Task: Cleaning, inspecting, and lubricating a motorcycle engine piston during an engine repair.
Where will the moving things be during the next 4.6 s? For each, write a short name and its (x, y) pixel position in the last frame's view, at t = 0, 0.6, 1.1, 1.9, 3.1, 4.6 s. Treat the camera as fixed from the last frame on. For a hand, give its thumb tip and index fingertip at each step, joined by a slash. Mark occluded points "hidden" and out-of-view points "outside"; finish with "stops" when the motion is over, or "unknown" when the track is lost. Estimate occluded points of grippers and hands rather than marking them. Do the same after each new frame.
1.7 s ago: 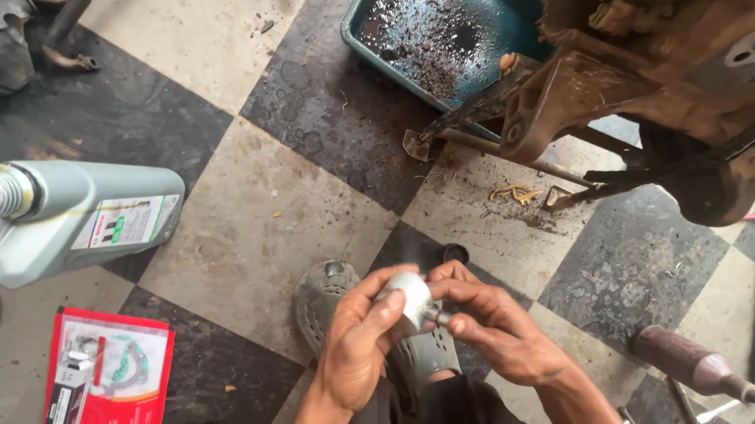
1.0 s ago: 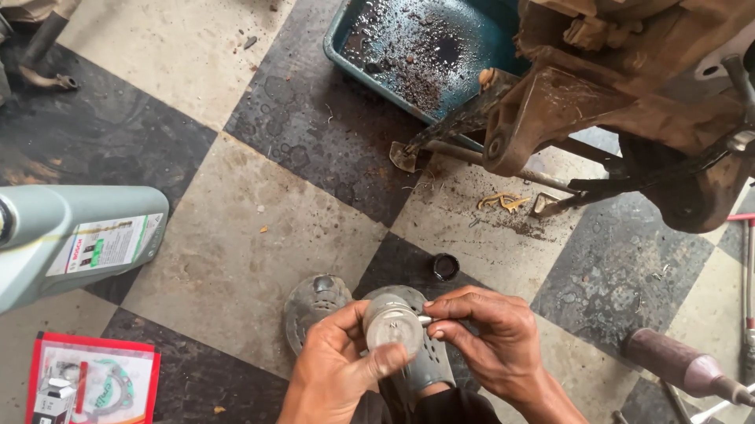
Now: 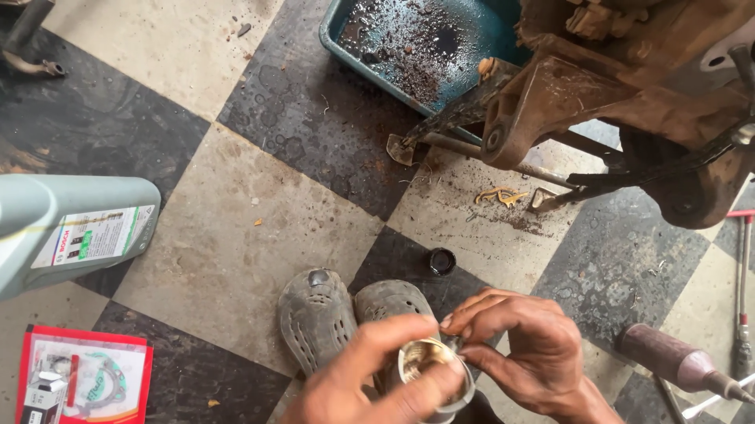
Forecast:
silver engine piston: (432, 377) (443, 409) (472, 401) (435, 373) (407, 373) (419, 353)
steel piston pin: hidden hidden hidden hidden (454, 393) (433, 400)
left hand: (434, 401)/(448, 361) (424, 422)/(418, 402) (460, 420)/(446, 406) (445, 418)/(433, 344) (412, 422)/(403, 337) (394, 370)/(417, 322)
right hand: (456, 356)/(467, 340) (451, 397)/(437, 375) (478, 392)/(469, 384) (473, 387)/(459, 374) (525, 354)/(515, 317) (457, 412)/(436, 336)

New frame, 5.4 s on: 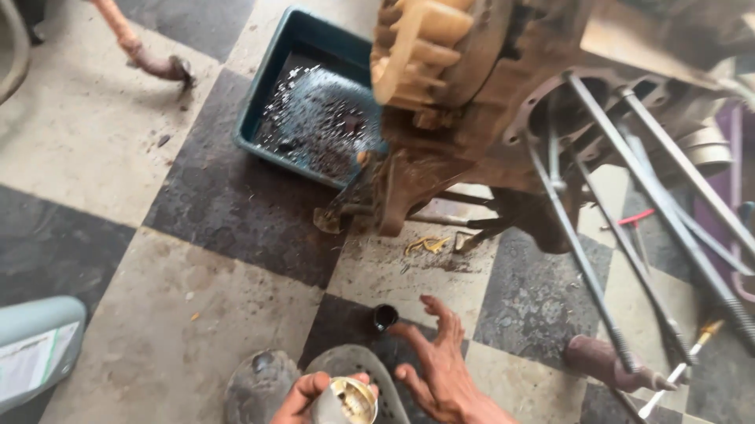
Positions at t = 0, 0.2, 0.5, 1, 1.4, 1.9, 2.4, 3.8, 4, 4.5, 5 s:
silver engine piston: (344, 404) (336, 408) (343, 408) (333, 401) (334, 404) (346, 400) (343, 399) (331, 386) (325, 374) (345, 364) (358, 366)
steel piston pin: outside outside outside outside outside outside (365, 422) hidden (342, 342) (372, 342) (388, 344)
left hand: (322, 403)/(329, 385) (321, 423)/(325, 377) (318, 400)/(325, 380) (310, 385)/(330, 378) (320, 391)/(331, 381) (337, 407)/(332, 383) (333, 413)/(330, 385) (321, 393)/(322, 367) (312, 366)/(315, 363) (337, 371)/(333, 346) (347, 380)/(342, 346)
right hand: (396, 368)/(397, 330) (392, 353)/(400, 318) (387, 349)/(397, 316) (501, 293)/(504, 284) (572, 242)/(578, 198) (532, 214)/(571, 187) (536, 246)/(581, 217) (461, 305)/(472, 271) (389, 355)/(390, 296) (385, 342)/(390, 283) (433, 345)/(431, 307)

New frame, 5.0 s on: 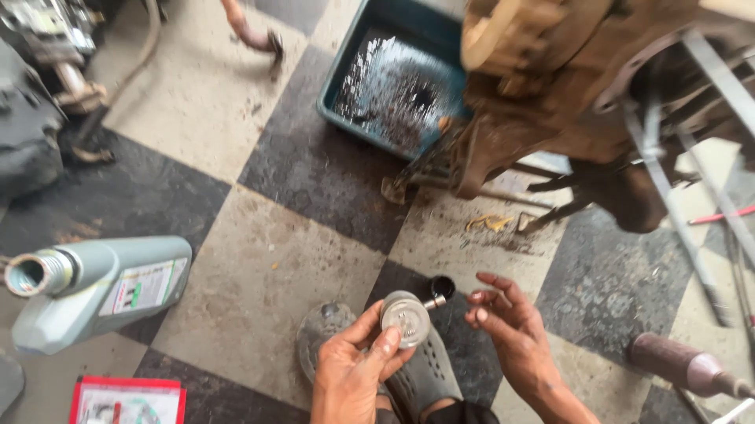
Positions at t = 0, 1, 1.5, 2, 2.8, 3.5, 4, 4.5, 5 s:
silver engine piston: (405, 319) hidden hidden (309, 344) (346, 286) (339, 296) (341, 298) (366, 277) (389, 262)
steel piston pin: (434, 303) hidden hidden (343, 297) (364, 251) (358, 257) (353, 261) (388, 239) (406, 232)
small black bottle cap: (441, 289) (441, 289) (441, 289) (424, 249) (404, 277) (365, 301) (418, 258) hidden hidden
right hand: (479, 312)/(480, 277) outside outside (423, 270)/(428, 227) (407, 303)/(419, 224) (390, 302)/(355, 251) (418, 291)/(423, 224) (425, 285)/(428, 249) (401, 306)/(369, 277)

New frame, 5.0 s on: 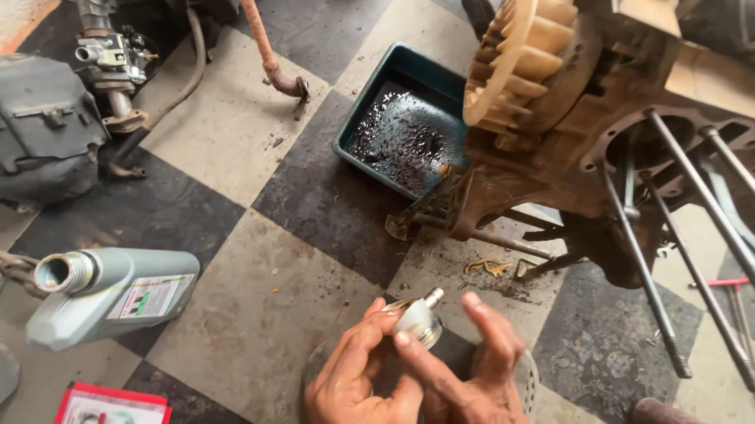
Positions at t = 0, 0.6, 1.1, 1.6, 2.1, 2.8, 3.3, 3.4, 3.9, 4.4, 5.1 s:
silver engine piston: (416, 324) (401, 326) (384, 356) (352, 341) (356, 350) (412, 373) (415, 376) (414, 376) (418, 374) (417, 375) outside
steel piston pin: (433, 298) (421, 297) (416, 325) (377, 313) (382, 321) (414, 334) (406, 332) (405, 331) (404, 329) (408, 331) hidden
left hand: (410, 356)/(393, 321) (401, 360)/(377, 321) (372, 392)/(367, 346) (352, 375)/(337, 339) (355, 384)/(343, 347) (392, 396)/(389, 372) (401, 395)/(397, 393) (402, 395)/(397, 394) (407, 397)/(398, 394) (400, 411)/(392, 400) outside
right hand: (425, 366)/(405, 338) (465, 379)/(458, 330) outside/(391, 357) (427, 402)/(416, 346) (456, 389)/(444, 339) (418, 404)/(429, 347) (421, 417)/(425, 344) (421, 417)/(425, 344) (431, 417)/(426, 338) (434, 406)/(426, 341) outside/(520, 382)

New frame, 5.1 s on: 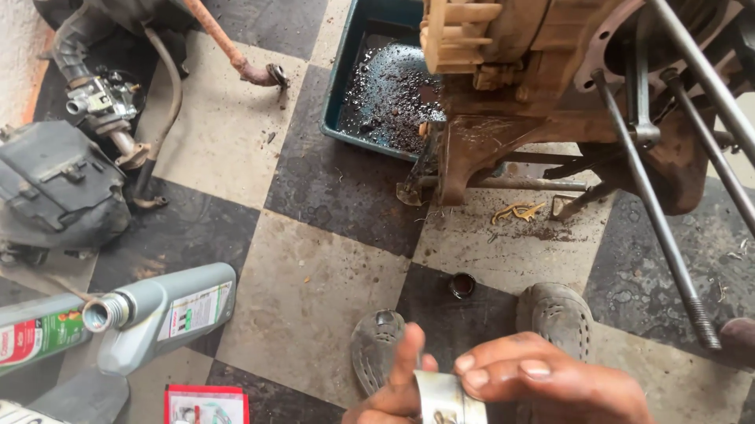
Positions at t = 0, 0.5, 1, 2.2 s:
silver engine piston: (449, 400) (462, 392) (458, 386) (467, 376)
left hand: (417, 392)/(420, 387) (442, 388)/(424, 403) (435, 391)/(425, 400) (443, 378)/(448, 344)
right hand: (567, 415)/(533, 360) (560, 409)/(523, 334) (522, 369)/(480, 335) (496, 403)/(480, 331)

